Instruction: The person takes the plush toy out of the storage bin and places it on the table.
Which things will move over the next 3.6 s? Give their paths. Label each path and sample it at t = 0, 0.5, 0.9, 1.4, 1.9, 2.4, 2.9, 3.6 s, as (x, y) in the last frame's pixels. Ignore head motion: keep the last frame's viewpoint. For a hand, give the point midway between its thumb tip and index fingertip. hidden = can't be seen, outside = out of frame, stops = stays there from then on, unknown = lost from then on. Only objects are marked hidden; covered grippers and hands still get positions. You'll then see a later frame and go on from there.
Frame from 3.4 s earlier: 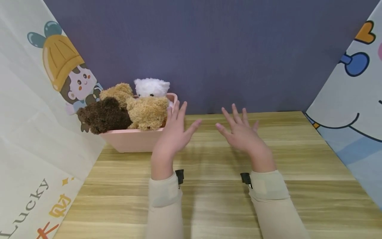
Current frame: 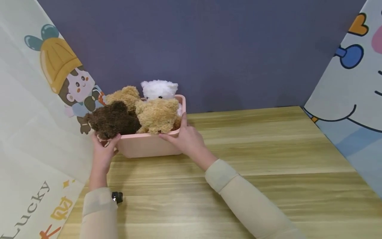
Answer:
tan teddy bear: (158, 116) (158, 116) (158, 116) (150, 115) (154, 112) (160, 106) (171, 87) (217, 57)
right hand: (173, 122) (171, 116) (154, 102) (153, 110) (156, 105) (165, 95) (184, 67) (239, 29)

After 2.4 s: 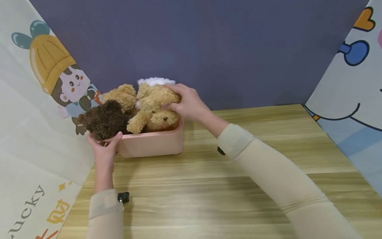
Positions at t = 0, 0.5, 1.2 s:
tan teddy bear: (156, 110) (167, 90) (217, 55)
right hand: (162, 94) (183, 66) (241, 25)

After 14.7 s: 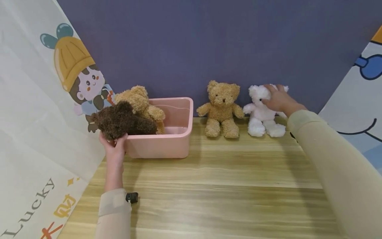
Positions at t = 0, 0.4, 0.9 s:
right hand: (267, 91) (269, 90) (266, 68)

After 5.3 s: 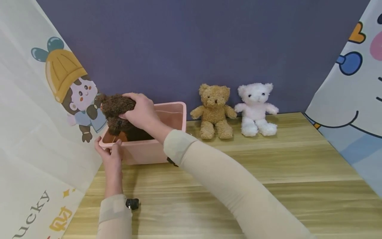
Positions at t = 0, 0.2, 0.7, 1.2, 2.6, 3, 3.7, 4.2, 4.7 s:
dark brown teddy bear: (121, 116) (131, 113) (155, 104) (205, 94) (217, 150) (218, 150) (213, 141) (216, 138) (215, 138)
right hand: (120, 104) (129, 97) (168, 97) (235, 90) (220, 133) (221, 134) (217, 122) (220, 113) (218, 112)

